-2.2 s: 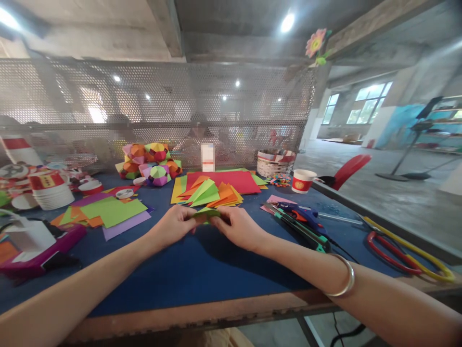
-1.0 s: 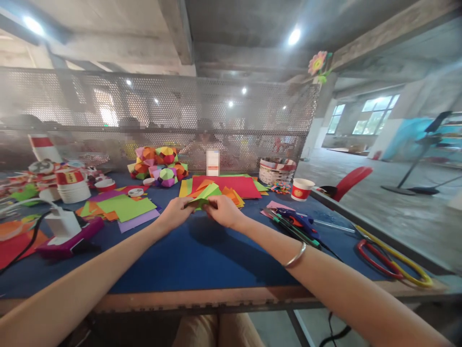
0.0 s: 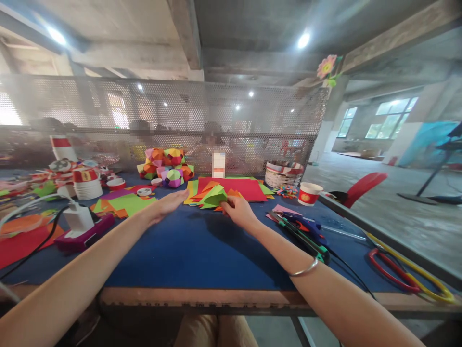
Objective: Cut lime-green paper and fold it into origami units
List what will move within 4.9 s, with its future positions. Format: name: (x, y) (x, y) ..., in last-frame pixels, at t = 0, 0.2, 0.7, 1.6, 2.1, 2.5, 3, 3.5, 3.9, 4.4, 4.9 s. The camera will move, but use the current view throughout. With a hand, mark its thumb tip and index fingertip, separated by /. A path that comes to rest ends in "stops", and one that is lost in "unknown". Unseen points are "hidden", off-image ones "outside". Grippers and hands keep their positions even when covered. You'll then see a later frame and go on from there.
small folded lime-green origami unit: (219, 207) (219, 208) (218, 208) (198, 199) (170, 200) stops
creased lime-green paper square: (215, 195) (215, 195) (215, 195) (215, 195) (213, 194) (205, 185) (194, 196) (194, 209) (197, 210) (198, 208) (195, 205)
left hand: (190, 191)/(192, 193) (194, 202)/(192, 198) (173, 199)/(166, 199) (195, 203)/(186, 215) (169, 202)/(152, 203) (190, 178)/(190, 188) (199, 191)/(200, 202) (205, 210)/(206, 207) (206, 218)/(208, 211) (201, 206)/(199, 202) (200, 202)/(201, 202)
right hand: (221, 203)/(224, 211) (221, 203)/(224, 211) (220, 204)/(223, 214) (214, 206)/(214, 217) (212, 196)/(211, 189) (204, 203)/(203, 191) (205, 213)/(195, 211) (206, 211)/(202, 209) (203, 212)/(209, 217) (218, 212)/(206, 186) (200, 217)/(200, 219)

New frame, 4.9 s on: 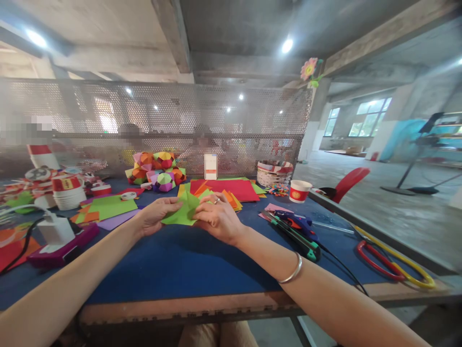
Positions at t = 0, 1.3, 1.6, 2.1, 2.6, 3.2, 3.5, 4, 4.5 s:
creased lime-green paper square: (185, 209) (186, 212) (188, 215) (191, 216) (190, 217) (190, 217) (190, 217) (193, 222) (195, 223)
left hand: (190, 206)/(191, 206) (195, 224)/(195, 218) (197, 232)/(200, 226) (196, 206)/(194, 218) (198, 211)/(193, 219) (197, 211)/(191, 221) (198, 212)/(191, 221) (198, 215)/(190, 226) (198, 214)/(187, 227)
right hand: (191, 222)/(191, 223) (191, 218)/(195, 220) (191, 216)/(198, 216) (194, 209)/(196, 205) (196, 207)/(195, 213) stops

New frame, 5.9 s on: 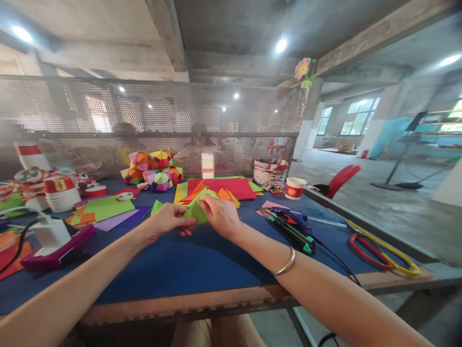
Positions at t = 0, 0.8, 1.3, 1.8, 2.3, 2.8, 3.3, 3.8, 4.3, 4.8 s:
creased lime-green paper square: (196, 211) (196, 212) (191, 220) (191, 204) (192, 203) (187, 201) stops
left hand: (201, 223)/(194, 224) (199, 210)/(197, 213) (204, 226)/(197, 229) (197, 213)/(190, 218) (198, 213)/(193, 214) (196, 208)/(192, 209) (195, 205)/(190, 207) (194, 208)/(189, 209) stops
right hand: (199, 202)/(201, 204) (201, 201)/(204, 205) (195, 207)/(197, 211) (192, 202)/(200, 196) (185, 210)/(188, 219) (193, 203)/(208, 218) (203, 195)/(209, 208) (201, 194)/(205, 202) (202, 193)/(210, 204) (211, 190)/(213, 207)

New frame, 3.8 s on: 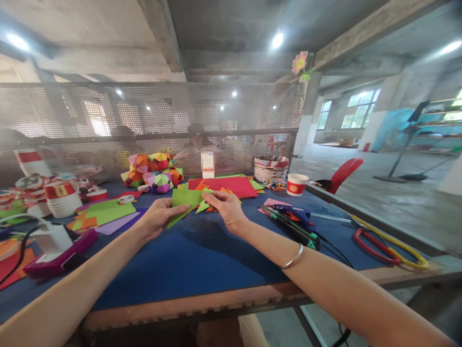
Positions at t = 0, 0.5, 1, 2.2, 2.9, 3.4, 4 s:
creased lime-green paper square: (186, 202) (186, 202) (187, 204) (193, 223) (193, 226) stops
left hand: (194, 209)/(189, 209) (195, 209)/(190, 210) (193, 210)/(191, 210) (198, 230)/(194, 231) (199, 234)/(196, 233) stops
right hand: (201, 194)/(205, 202) (202, 193)/(210, 204) (211, 190)/(214, 206) (189, 208)/(197, 219) (191, 211)/(197, 217) (191, 209)/(199, 215) (194, 210)/(200, 213)

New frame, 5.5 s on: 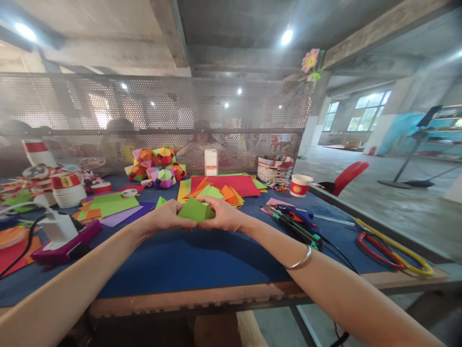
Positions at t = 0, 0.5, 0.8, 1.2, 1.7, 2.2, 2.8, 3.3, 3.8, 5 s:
left hand: (197, 226)/(191, 228) (197, 227)/(191, 228) (198, 229)/(193, 230) (198, 228)/(192, 230) (196, 228)/(189, 230) (194, 224)/(187, 227) (193, 222)/(185, 225) (190, 221)/(179, 224) (195, 226)/(192, 227) (198, 224)/(194, 226)
right hand: (196, 229)/(190, 203) (197, 228)/(190, 204) (200, 230)/(188, 206) (201, 230)/(188, 206) (202, 228)/(190, 205) (204, 224)/(195, 201) (211, 220)/(201, 196) (221, 212)/(212, 192) (188, 214)/(202, 220) (190, 215)/(202, 219)

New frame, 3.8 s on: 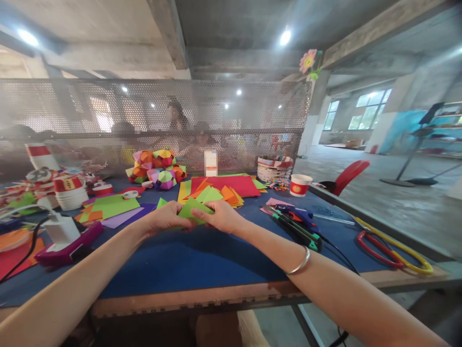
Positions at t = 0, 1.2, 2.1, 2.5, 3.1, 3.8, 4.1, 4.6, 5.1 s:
creased lime-green paper square: (193, 211) (197, 208) (204, 202) (204, 202) (202, 205) (196, 211) (195, 209) (188, 213) (188, 204)
left hand: (195, 227)/(193, 228) (198, 224)/(194, 227) (192, 220)/(187, 222) (190, 218)/(186, 222) (194, 201)/(193, 207) (199, 208)/(185, 215) (198, 208)/(193, 209) (195, 220)/(198, 217) (191, 203)/(191, 198)
right hand: (188, 215)/(202, 221) (190, 215)/(202, 220) (199, 206)/(216, 210) (201, 204)/(218, 209) (201, 208)/(212, 211) (195, 207)/(209, 208) (199, 203)/(204, 206) (197, 218)/(191, 219) (205, 211)/(203, 213)

